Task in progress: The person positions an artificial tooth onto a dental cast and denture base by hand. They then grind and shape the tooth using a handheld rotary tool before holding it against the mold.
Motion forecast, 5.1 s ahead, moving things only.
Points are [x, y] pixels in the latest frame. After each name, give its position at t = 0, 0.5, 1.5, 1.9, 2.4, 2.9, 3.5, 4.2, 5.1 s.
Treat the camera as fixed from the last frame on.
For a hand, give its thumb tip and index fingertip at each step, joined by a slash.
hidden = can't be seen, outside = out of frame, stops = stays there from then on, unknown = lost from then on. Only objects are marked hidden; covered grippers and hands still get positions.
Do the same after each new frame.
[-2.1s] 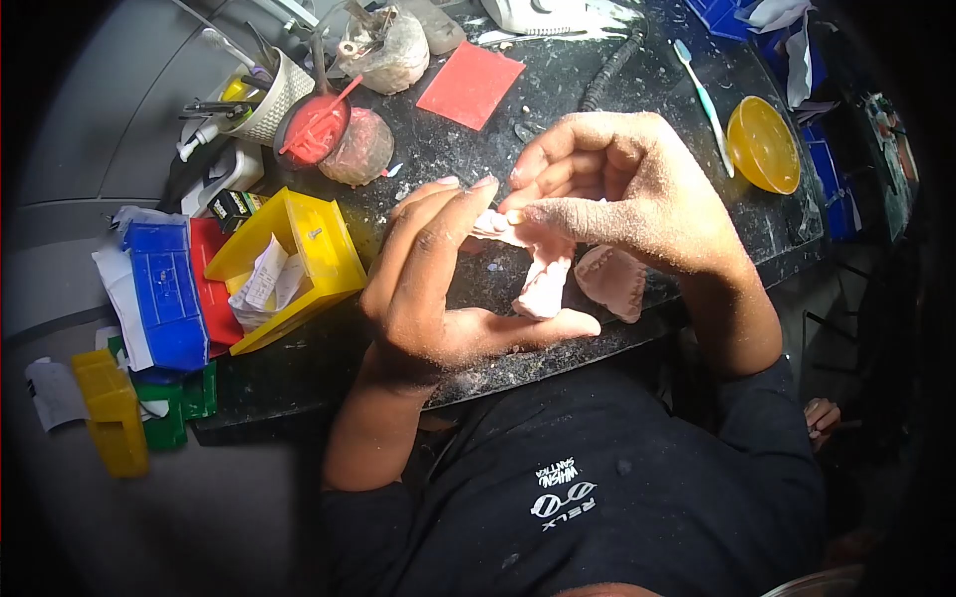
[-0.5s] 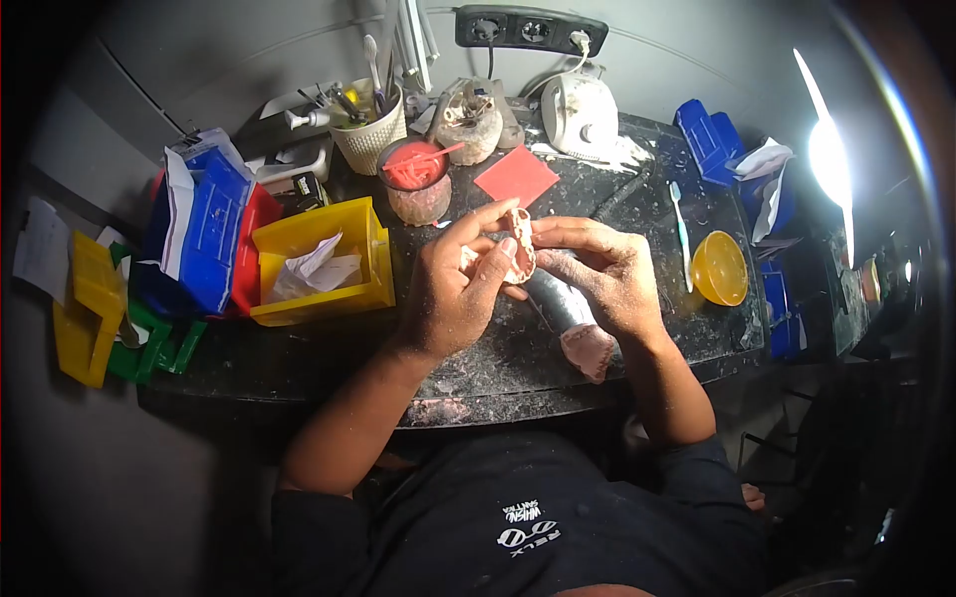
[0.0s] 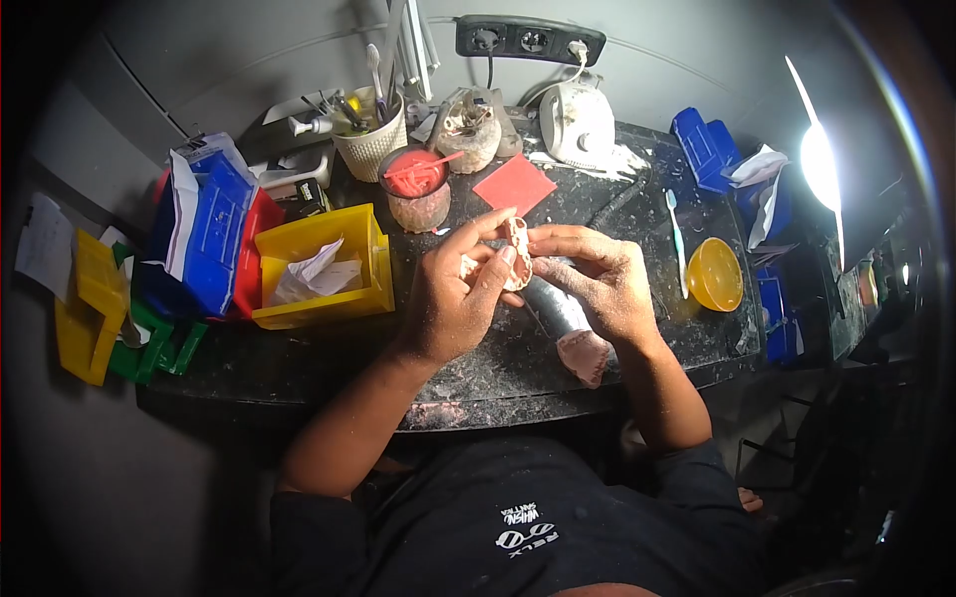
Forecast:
horseshoe dental cast with denture base: [508, 257] [508, 257] [510, 252] [519, 255] [528, 264] [524, 259] [508, 259] [524, 300] [524, 300]
left hand: [511, 254]/[515, 216] [505, 245]/[514, 208] [507, 254]/[510, 220] [514, 277]/[522, 222] [530, 281]/[530, 238] [520, 280]/[526, 242] [504, 295]/[494, 257] [535, 250]/[509, 217] [501, 244]/[508, 236]
right hand: [542, 271]/[534, 248] [540, 265]/[532, 243] [529, 262]/[521, 250] [534, 257]/[531, 243] [531, 259]/[536, 255] [526, 268]/[536, 259] [512, 283]/[525, 270] [548, 172]/[564, 166] [727, 481]/[732, 470]

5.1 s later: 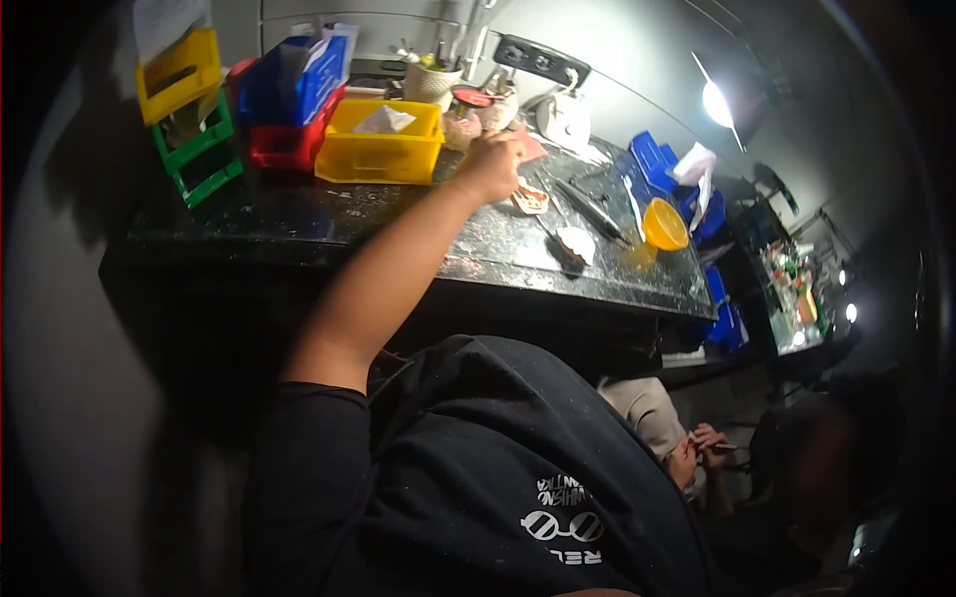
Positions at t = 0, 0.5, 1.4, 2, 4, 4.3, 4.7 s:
left hand: [516, 161]/[521, 158] [516, 148]/[519, 135] [555, 160]/[576, 117] [224, 448]/[212, 444] unknown
right hand: [702, 432]/[703, 425] [674, 440]/[671, 439] [667, 414]/[667, 412] [680, 412]/[673, 413] unknown

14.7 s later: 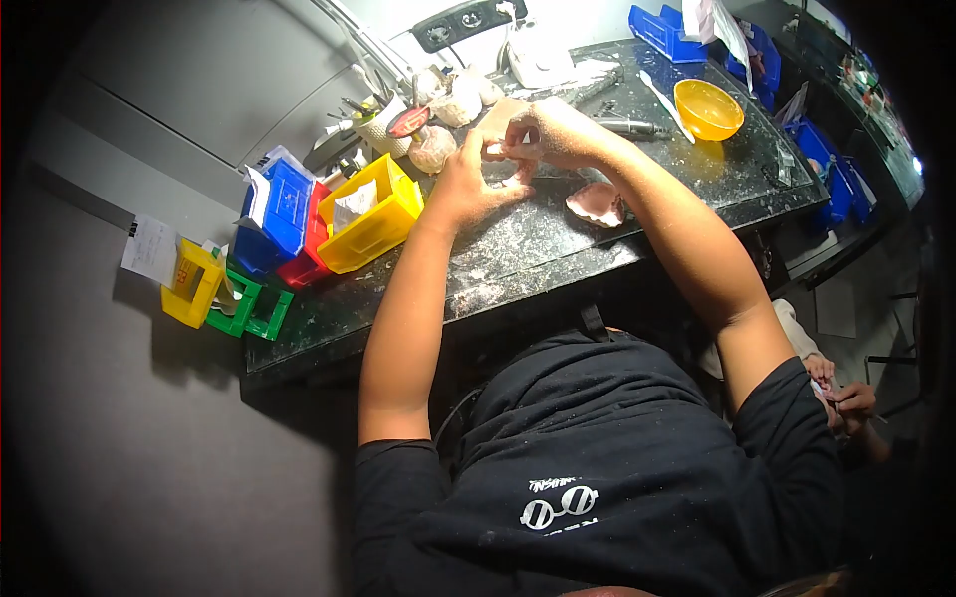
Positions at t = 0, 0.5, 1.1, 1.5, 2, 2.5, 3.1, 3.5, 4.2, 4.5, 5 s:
right hand: [509, 154]/[514, 146] [577, 128]/[579, 112] [576, 140]/[577, 122] [575, 141]/[577, 122] [572, 130]/[575, 116] [567, 130]/[570, 118] [570, 137]/[568, 122] stops

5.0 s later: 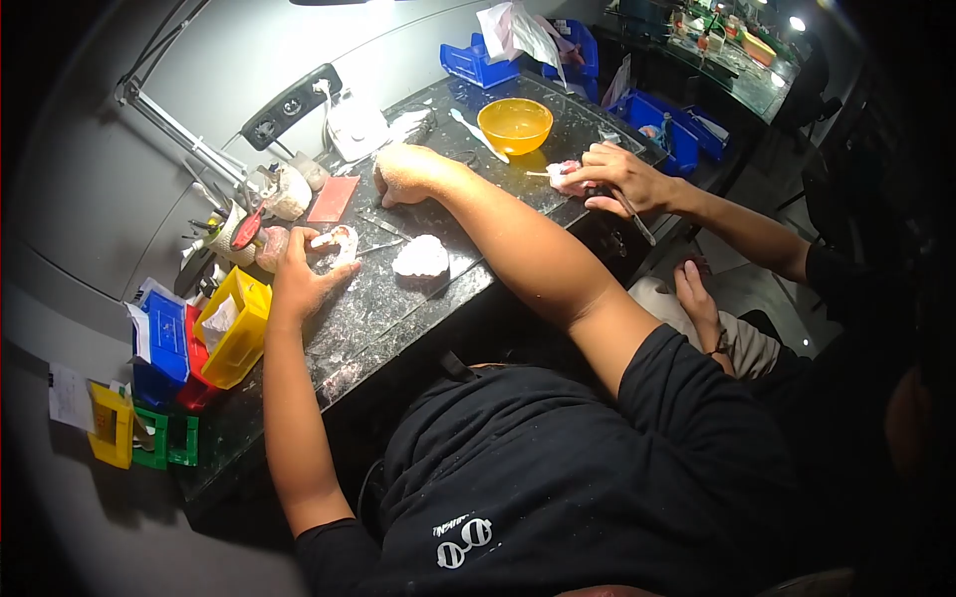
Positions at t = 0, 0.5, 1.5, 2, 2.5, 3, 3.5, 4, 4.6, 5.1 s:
pink denture with sprue rods: [568, 178] [568, 178] [552, 181] [476, 198] [439, 236] [422, 249] [410, 262] [384, 266] [395, 269] [359, 287]
right hand: [392, 207]/[387, 192] [391, 208]/[387, 192] [558, 208]/[565, 167] [498, 232]/[501, 153] [465, 237]/[504, 180] [451, 259]/[493, 190] [453, 286]/[465, 189] [455, 321]/[439, 190] [518, 262]/[423, 200] [488, 188]/[381, 253]

